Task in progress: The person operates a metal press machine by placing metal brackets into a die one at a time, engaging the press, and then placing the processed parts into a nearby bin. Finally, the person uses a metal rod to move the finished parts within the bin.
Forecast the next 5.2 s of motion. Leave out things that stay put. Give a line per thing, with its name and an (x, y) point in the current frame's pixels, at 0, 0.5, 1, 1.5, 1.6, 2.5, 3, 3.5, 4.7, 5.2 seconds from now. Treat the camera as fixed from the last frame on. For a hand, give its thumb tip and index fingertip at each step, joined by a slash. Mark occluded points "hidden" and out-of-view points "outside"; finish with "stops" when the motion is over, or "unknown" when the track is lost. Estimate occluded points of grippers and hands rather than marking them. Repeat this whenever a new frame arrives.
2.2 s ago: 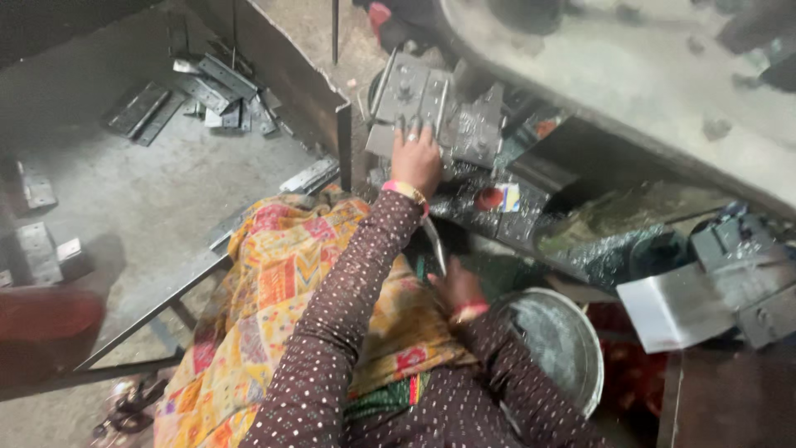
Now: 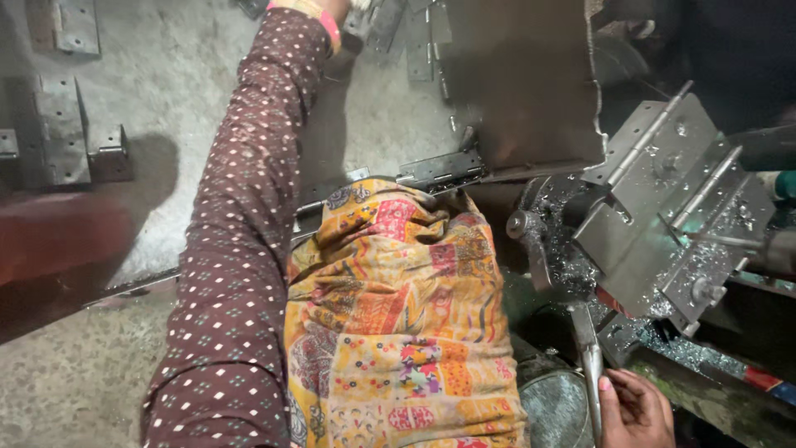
bent metal lever handle: (582, 330) (585, 351) (590, 326) (595, 319) (596, 315) (604, 334) (540, 281) (531, 285) (551, 277) (543, 276)
steel hinge: hidden hidden hidden (366, 90) (372, 121) (689, 239) (692, 223) (682, 209) (704, 165) (711, 147)
right hand: (605, 383)/(614, 379) (611, 406)/(618, 407) (612, 373)/(622, 367) (611, 367)/(624, 359) (606, 361)/(620, 353) (592, 355)/(612, 350) (513, 326)/(540, 321) (508, 327)/(531, 324) (523, 323)/(555, 313) (517, 320)/(545, 316)

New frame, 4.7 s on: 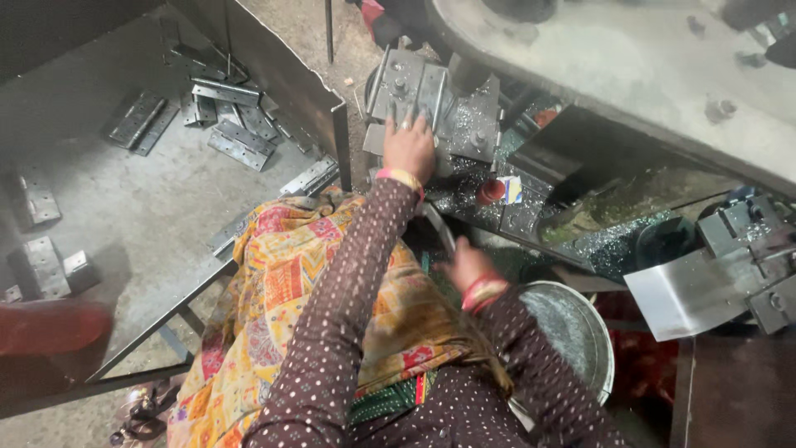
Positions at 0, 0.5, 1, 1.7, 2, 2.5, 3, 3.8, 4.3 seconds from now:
steel hinge: (432, 100) (427, 90) (429, 148) (398, 126) (412, 127) (428, 125) (425, 126) (424, 123) (423, 114)
left hand: (425, 137)/(425, 127) (421, 124)/(423, 116) (419, 182)/(418, 171) (421, 148)/(420, 130) (394, 149)/(390, 115) (429, 163)/(425, 154) (425, 157)/(422, 142) (421, 164)/(415, 151) (418, 149)/(413, 139)
right hand: (437, 264)/(459, 247) (434, 265)/(456, 255) (447, 239)/(468, 217) (443, 241)/(463, 219) (443, 244)/(462, 221) (437, 248)/(457, 224) (434, 251)/(453, 230) (432, 259)/(453, 244) (432, 258)/(453, 242)

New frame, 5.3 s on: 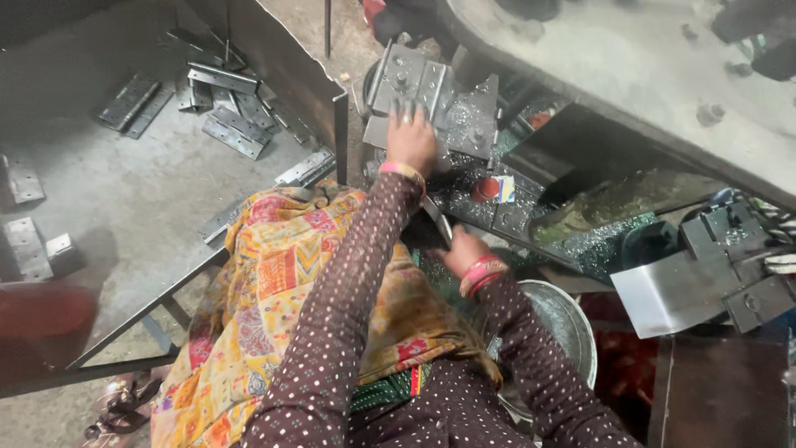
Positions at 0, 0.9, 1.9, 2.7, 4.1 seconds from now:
bent metal lever handle: (434, 214) (432, 222) (424, 209) (420, 226) (421, 224)
steel hinge: (236, 132) (232, 137) (264, 158) (418, 153) (421, 112)
left hand: (431, 133)/(426, 119) (268, 152)/(239, 135) (251, 175)/(251, 163) (399, 194)/(401, 169) (411, 154)/(408, 140)
right hand: (434, 257)/(457, 242) (437, 256)/(457, 237) (425, 242)/(440, 231) (416, 258)/(438, 246) (420, 265)/(443, 249)

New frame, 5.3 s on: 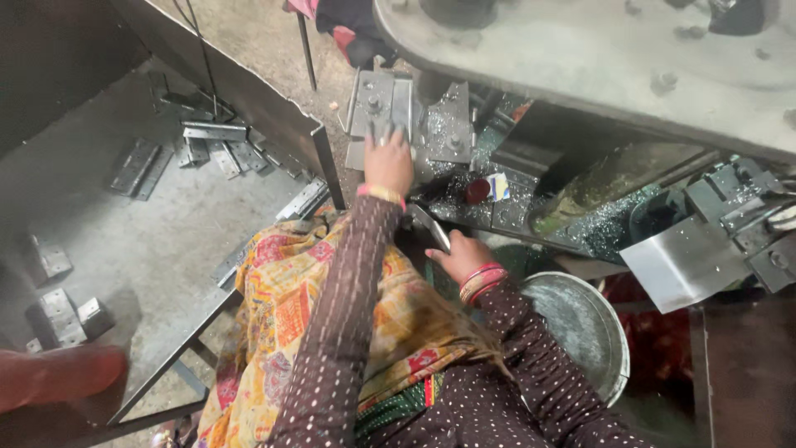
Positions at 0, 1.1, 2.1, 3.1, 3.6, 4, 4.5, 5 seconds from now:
bent metal lever handle: (423, 219) (428, 220) (427, 233) (439, 220) (430, 220) (428, 233) (423, 238) (430, 225)
steel hinge: (400, 109) (393, 142) (409, 120) (378, 184) (412, 127) (411, 115) (408, 112) (411, 84)
left hand: (409, 155)/(404, 147) (401, 167)/(380, 145) (408, 155)/(402, 142) (371, 220)/(368, 188) (403, 169)/(402, 160) (403, 158)/(403, 151) (401, 160)/(403, 150) (402, 122)/(405, 121)
right hand: (429, 257)/(454, 248) (429, 256)/(455, 244) (432, 266)/(450, 252) (441, 256)/(465, 246) (431, 253)/(459, 240) (434, 269)/(453, 254) (432, 277)/(450, 258) (437, 264)/(455, 251)

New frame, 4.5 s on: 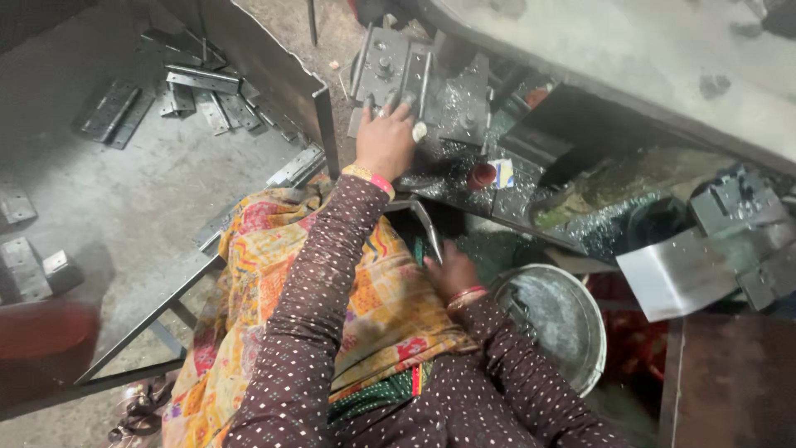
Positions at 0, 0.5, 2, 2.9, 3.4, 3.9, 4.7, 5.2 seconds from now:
bent metal lever handle: (422, 218) (430, 204) (426, 180) stops
steel hinge: (419, 81) (424, 50) hidden hidden hidden hidden hidden hidden
looped thin metal rod: (203, 31) (203, 31) (203, 31) (203, 31) (203, 31) (203, 31) outside outside
left hand: (407, 134)/(410, 122) (411, 92)/(414, 91) (287, 184)/(307, 179) (276, 207)/(297, 206) (259, 205)/(281, 190) (231, 229)/(244, 208) (283, 208)/(289, 202) (256, 208)/(259, 191)
right hand: (429, 258)/(448, 241) (434, 246)/(454, 234) (326, 403)/(307, 384) (358, 424)/(348, 391) (351, 378)/(342, 348) (323, 332)/(314, 304) outside outside

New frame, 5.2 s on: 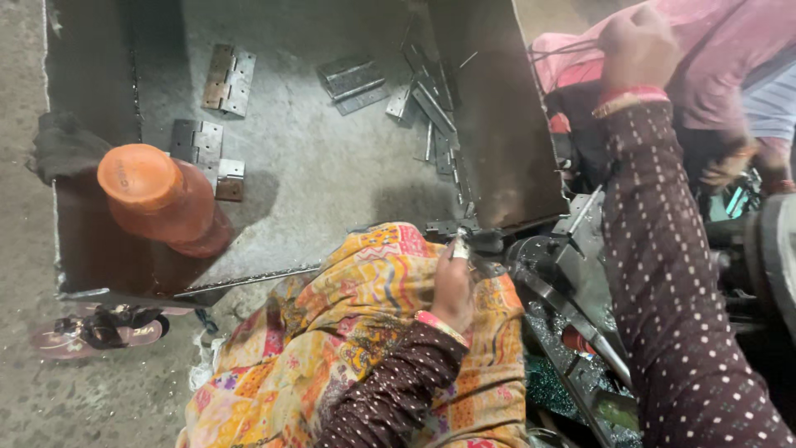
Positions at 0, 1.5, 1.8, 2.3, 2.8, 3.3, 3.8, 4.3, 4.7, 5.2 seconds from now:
looped thin metal rod: (566, 50) (409, 104) (449, 96) (430, 113) (441, 70) (428, 155) (383, 147) (418, 46) (413, 47) (380, 163)
steel hinge: (434, 109) (434, 109) (434, 109) (434, 109) (434, 109) (455, 125) (459, 165) stops
dark steel hinge: (351, 78) (351, 78) (351, 78) (351, 78) (351, 78) (351, 78) (351, 78) (351, 78) (351, 78) (314, 81)
dark steel hinge: (362, 100) (362, 100) (362, 100) (362, 100) (362, 100) (362, 100) (362, 100) (362, 100) (362, 100) (307, 127)
steel hinge: hidden hidden hidden (473, 74) (473, 74) (473, 74) (473, 74) (473, 74) (473, 74) (498, 117)
left hand: (463, 249)/(473, 237) (403, 175)/(391, 144) (426, 134)/(428, 119) (401, 142)/(406, 129) (428, 97)/(425, 92) (389, 191)/(396, 177) (349, 223)/(343, 194) (394, 87)/(394, 62) (393, 69)/(391, 64) (336, 218)/(345, 198)
right hand: (618, 41)/(619, 39) (532, 162)/(551, 149) (534, 163)/(549, 155) (531, 166)/(545, 158) (535, 167)/(549, 161) (532, 164)/(548, 159) stops

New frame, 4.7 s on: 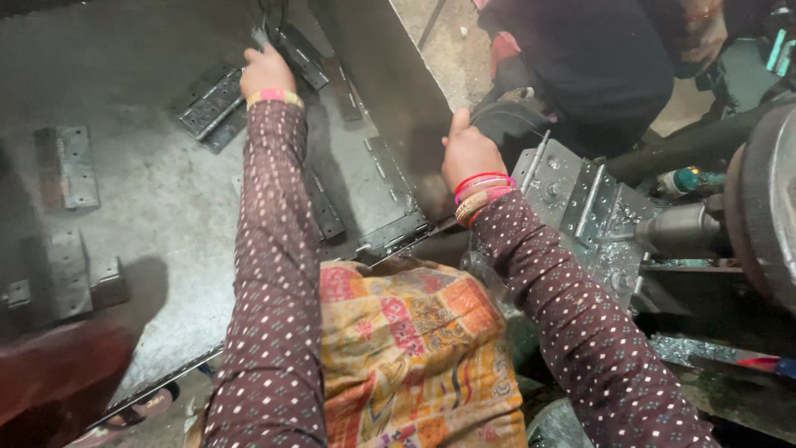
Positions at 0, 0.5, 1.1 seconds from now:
looped thin metal rod: (267, 25) (247, 210) (320, 95)
dark steel hinge: (211, 105) (134, 148) (133, 141)
dark steel hinge: (226, 131) (151, 204) (143, 205)
steel hinge: (302, 56) (313, 144) (322, 125)
left hand: (266, 57)/(263, 51) (234, 283)/(237, 256) (313, 155)/(313, 139)

